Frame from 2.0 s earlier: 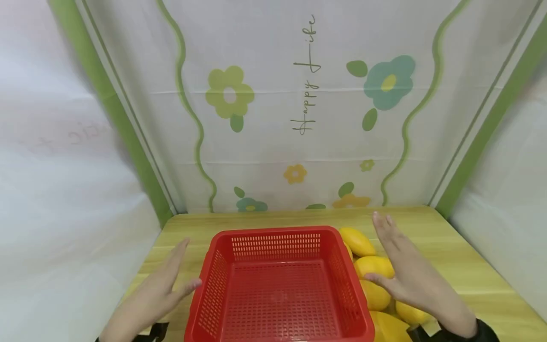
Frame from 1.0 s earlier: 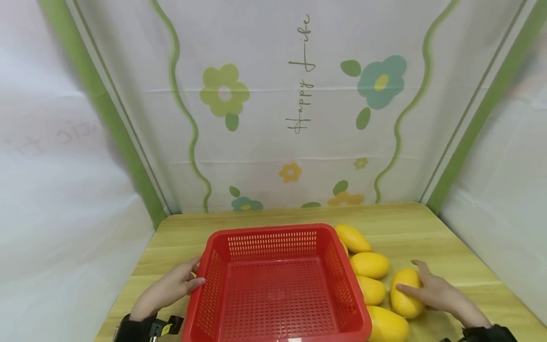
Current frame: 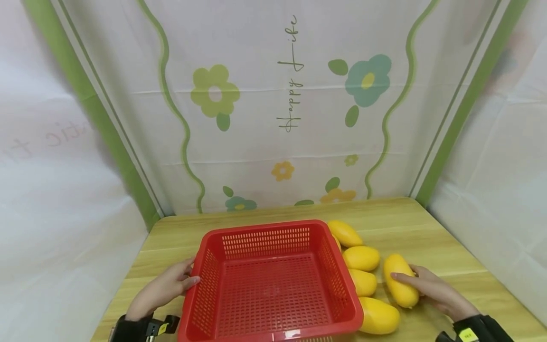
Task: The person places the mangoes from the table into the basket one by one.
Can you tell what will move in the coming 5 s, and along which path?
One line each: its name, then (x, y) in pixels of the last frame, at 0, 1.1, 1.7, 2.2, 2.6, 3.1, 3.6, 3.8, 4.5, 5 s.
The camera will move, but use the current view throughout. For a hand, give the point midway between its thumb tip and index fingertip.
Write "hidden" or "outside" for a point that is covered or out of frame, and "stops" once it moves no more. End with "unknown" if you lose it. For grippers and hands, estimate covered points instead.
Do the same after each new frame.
yellow mango: (401, 280) (396, 277) (395, 276) (390, 275) (385, 274) (378, 274) (369, 273) (367, 272) (362, 270) (356, 269)
right hand: (401, 273) (395, 273) (391, 271) (386, 271) (379, 269) (372, 270) (364, 269) (362, 268) (357, 263) (352, 265)

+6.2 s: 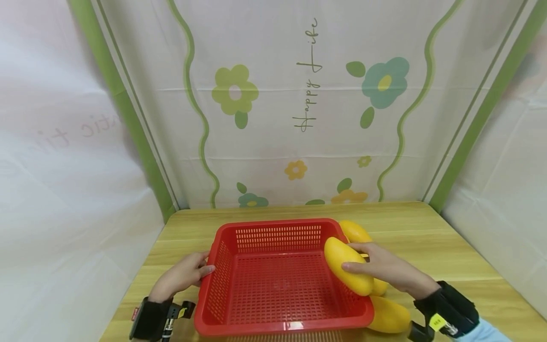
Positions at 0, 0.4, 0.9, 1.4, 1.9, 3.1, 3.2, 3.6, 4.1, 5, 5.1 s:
yellow mango: (349, 266) (341, 267) (332, 269) (326, 273) (321, 278) (321, 298) (321, 303) (318, 304) (318, 303) stops
right hand: (342, 263) (332, 264) (322, 267) (316, 273) (313, 279) (314, 299) (315, 301) (313, 300) (315, 298) (321, 271) (321, 271)

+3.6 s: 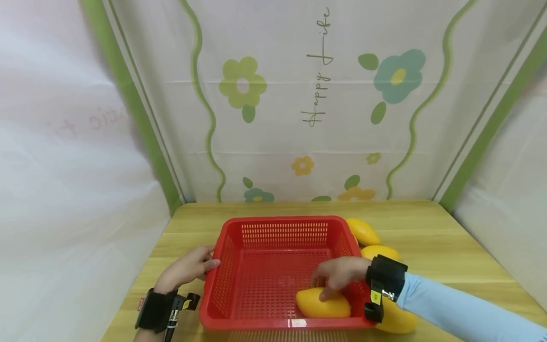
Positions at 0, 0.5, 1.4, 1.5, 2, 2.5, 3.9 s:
right hand: (318, 299) (320, 296) (327, 270) (327, 270) (329, 259) (335, 256) (393, 289)

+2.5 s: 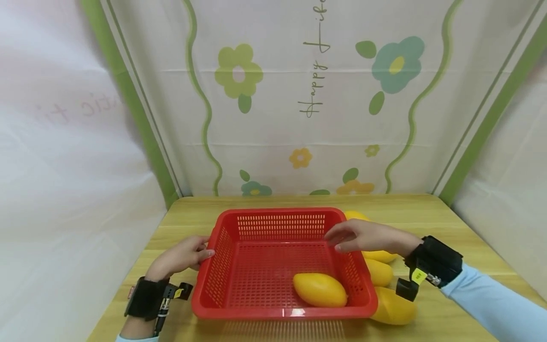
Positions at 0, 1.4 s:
right hand: (331, 248) (389, 280)

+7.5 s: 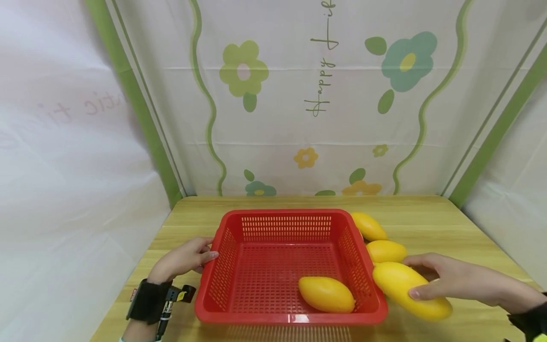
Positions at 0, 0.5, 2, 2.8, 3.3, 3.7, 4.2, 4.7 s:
yellow mango: hidden (402, 286) (376, 273) (365, 267) (355, 261) (347, 258) (337, 255) (331, 253)

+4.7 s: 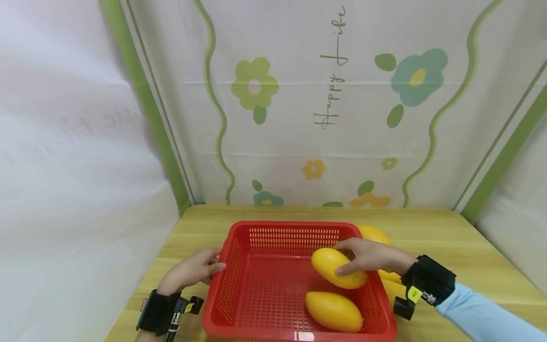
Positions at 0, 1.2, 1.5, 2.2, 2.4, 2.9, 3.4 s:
yellow mango: (338, 268) (331, 282) (329, 284) (328, 282) stops
right hand: (332, 269) (324, 282) (322, 284) (326, 280) (328, 279) (343, 269) (354, 271)

